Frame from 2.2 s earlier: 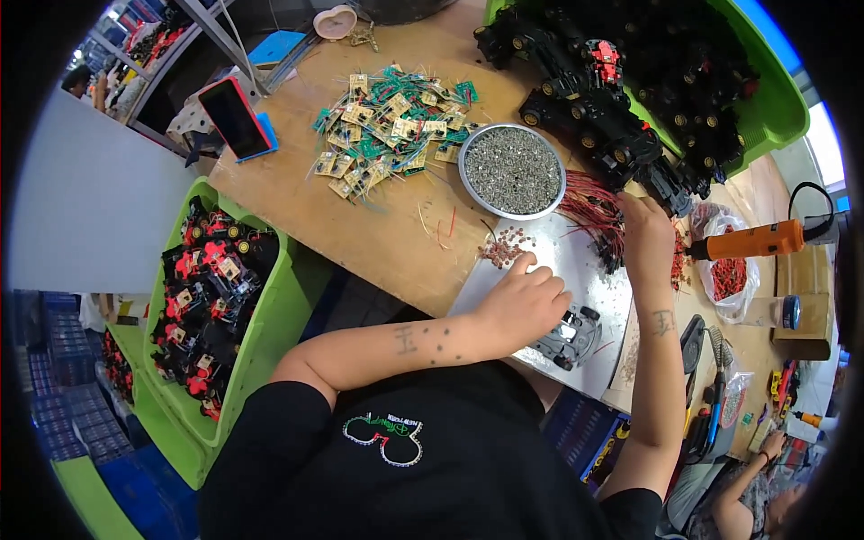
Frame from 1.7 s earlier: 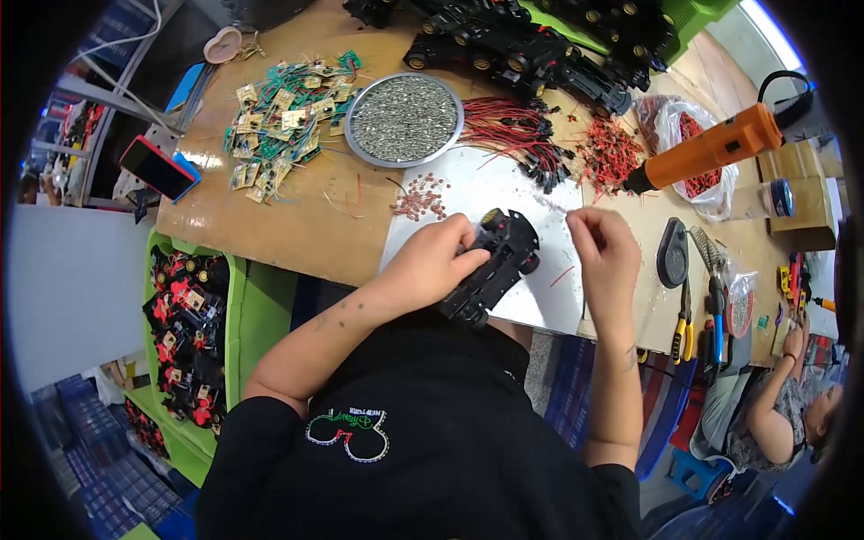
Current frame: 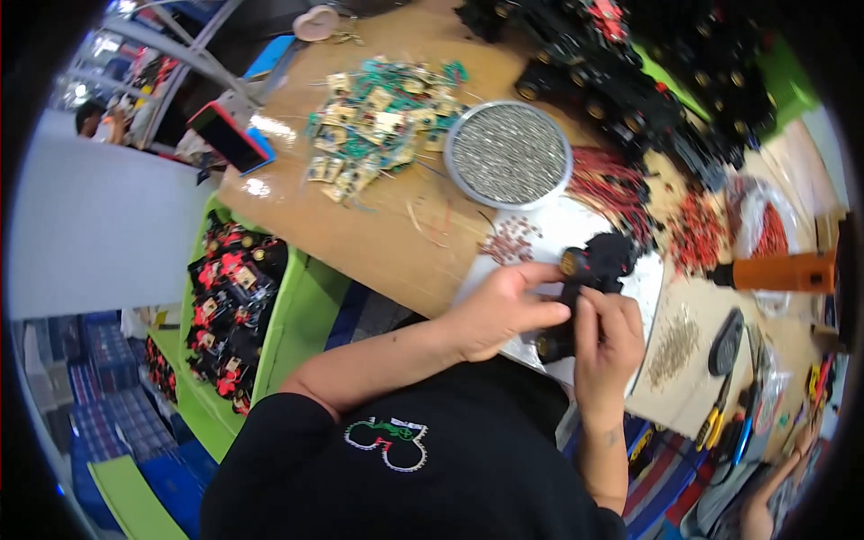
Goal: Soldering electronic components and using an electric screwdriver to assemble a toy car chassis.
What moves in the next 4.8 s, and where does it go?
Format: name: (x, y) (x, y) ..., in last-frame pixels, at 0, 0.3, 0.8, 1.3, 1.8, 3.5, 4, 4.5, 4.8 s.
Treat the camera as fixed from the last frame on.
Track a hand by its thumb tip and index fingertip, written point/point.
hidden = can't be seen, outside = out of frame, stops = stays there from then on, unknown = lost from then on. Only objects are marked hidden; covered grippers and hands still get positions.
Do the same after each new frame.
red wire with small black switch: hidden (625, 294) (615, 303) (600, 305) (585, 307) (618, 303) (595, 326) (570, 328) (571, 322)
left hand: (565, 310)/(579, 280) (588, 289)/(595, 265) (597, 291)/(599, 274) (572, 323)/(586, 310) (583, 301)/(586, 280) (597, 314)/(613, 304) (573, 338)/(582, 329) (540, 355)/(556, 326) (542, 354)/(558, 322)
right hand: (574, 305)/(586, 294) (621, 309)/(617, 308) (612, 317)/(621, 304) (598, 316)/(597, 301) (595, 320)/(602, 312) (621, 309)/(623, 297) (595, 337)/(596, 322) (587, 342)/(590, 329) (589, 337)/(588, 322)

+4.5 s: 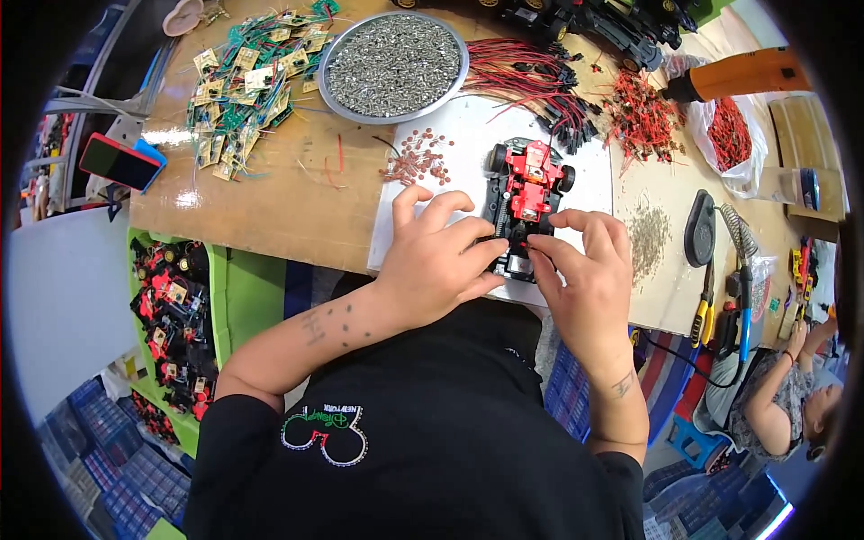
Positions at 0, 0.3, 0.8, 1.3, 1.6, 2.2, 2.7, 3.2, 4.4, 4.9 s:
orange electric screwdriver: (740, 74) (740, 74) (740, 74) (743, 88) (727, 182) (717, 241) (712, 220) (701, 230) (709, 315) (699, 309)
left hand: (492, 283)/(500, 246) (494, 281)/(503, 241) (402, 81)/(391, 78) (394, 69)/(391, 62) (482, 176)/(483, 167) (508, 227)/(510, 217) (514, 265)/(526, 252) (514, 267)/(523, 254) (520, 266)/(517, 250) (513, 256)/(521, 246)
right hand: (542, 257)/(542, 241) (544, 250)/(538, 234) (556, 238)/(560, 188) (721, 46)/(736, 40) (768, 167)/(704, 89) (748, 259)/(664, 152) (702, 207)/(651, 147) (655, 208)/(628, 161) (747, 353)/(682, 224) (746, 375)/(691, 231)

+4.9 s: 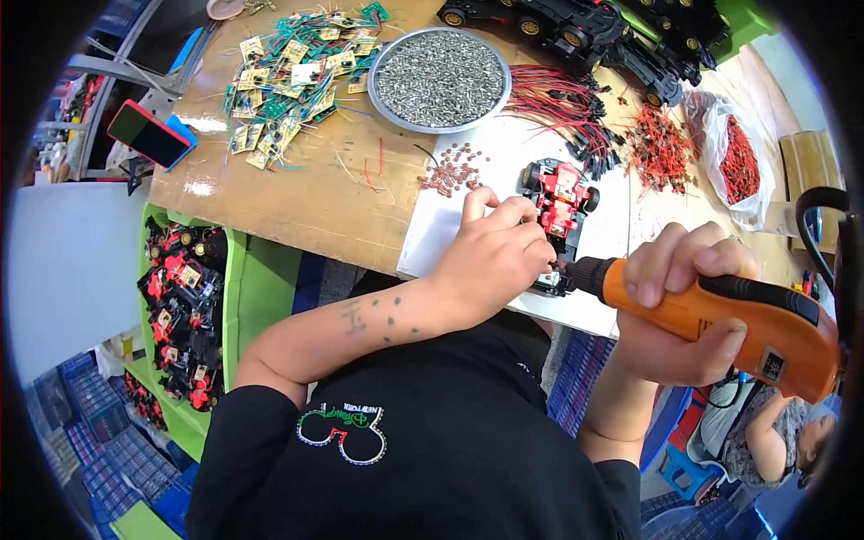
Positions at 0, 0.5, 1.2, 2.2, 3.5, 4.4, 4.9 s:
orange electric screwdriver: (709, 313) (712, 315) (701, 308) (758, 199) stops
blue soldering iron: (750, 328) (750, 328) (750, 328) (750, 328) (697, 323) (650, 332) (639, 325)
left hand: (535, 270)/(544, 261) (544, 285)/(542, 271) (542, 293)/(544, 244) (589, 161)/(582, 157) (543, 243)/(552, 234) (528, 259)/(522, 250) (526, 256)/(522, 247)
right hand: (750, 360)/(703, 246) (767, 376)/(720, 262) (713, 324)/(677, 238) (710, 311)/(715, 282) (663, 296)/(676, 290) (606, 329)/(619, 314) (587, 323)/(602, 304)

